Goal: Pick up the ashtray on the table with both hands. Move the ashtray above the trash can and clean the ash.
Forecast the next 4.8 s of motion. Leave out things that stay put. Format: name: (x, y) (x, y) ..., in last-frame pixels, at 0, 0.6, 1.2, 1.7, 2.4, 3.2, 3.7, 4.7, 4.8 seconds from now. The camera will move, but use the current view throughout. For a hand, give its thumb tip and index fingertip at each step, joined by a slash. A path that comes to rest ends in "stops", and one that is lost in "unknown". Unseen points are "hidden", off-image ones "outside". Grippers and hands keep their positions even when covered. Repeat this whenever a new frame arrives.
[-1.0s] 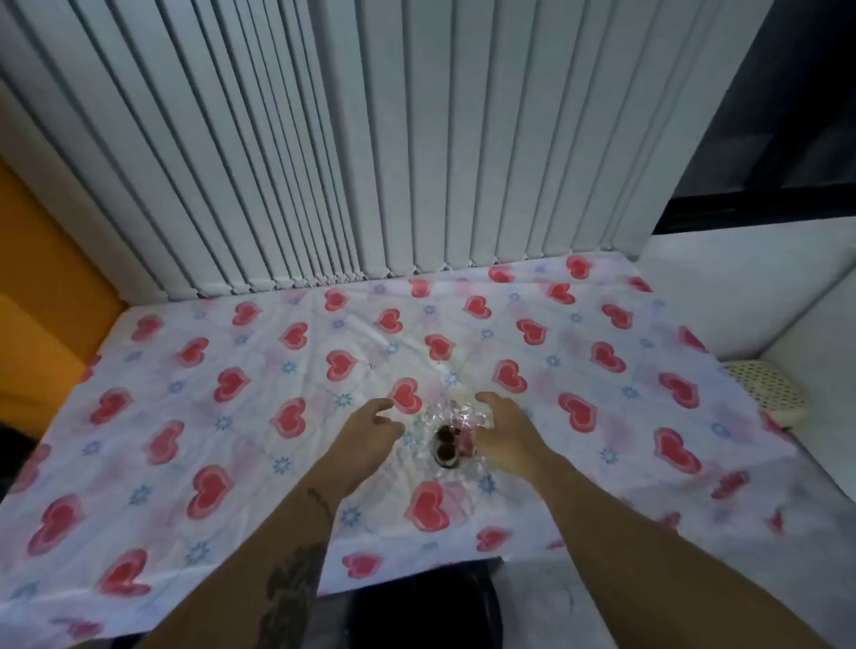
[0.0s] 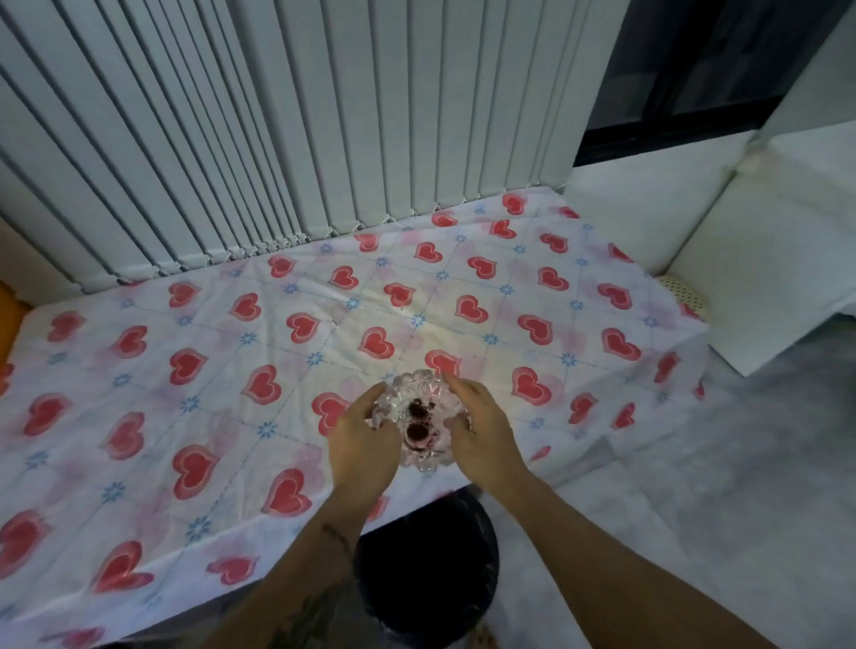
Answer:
clear glass ashtray: (420, 420) (393, 605) (419, 569) (423, 563) (417, 549) (423, 554) (418, 565) (425, 558) (427, 561)
left hand: (382, 426)/(381, 382) (346, 586)/(364, 544) (396, 570)/(397, 541) (366, 567)/(368, 540) (366, 572)/(367, 537) (400, 552)/(410, 529) (392, 575)/(408, 554) (391, 569)/(413, 546) (394, 569)/(417, 547)
right hand: (462, 420)/(446, 372) (429, 594)/(416, 536) (429, 579)/(432, 535) (434, 565)/(433, 532) (429, 561)/(412, 538) (437, 563)/(439, 532) (435, 573)/(431, 544) (439, 572)/(433, 543) (444, 575)/(435, 544)

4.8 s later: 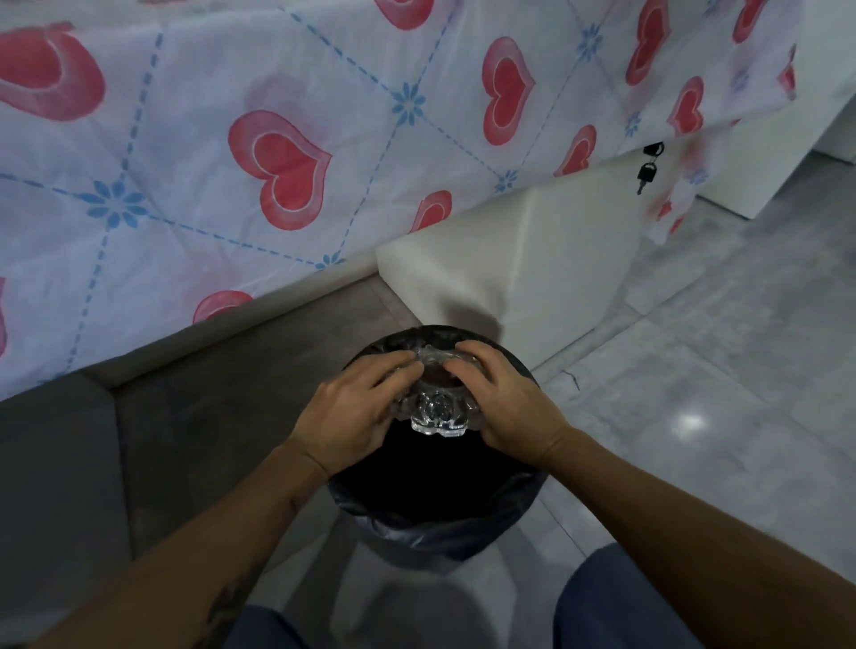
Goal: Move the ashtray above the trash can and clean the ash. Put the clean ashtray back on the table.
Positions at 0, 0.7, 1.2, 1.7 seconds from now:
clear glass ashtray: (437, 392) outside outside outside
left hand: (383, 408)/(416, 370) outside outside outside
right hand: (469, 412)/(447, 362) outside outside outside

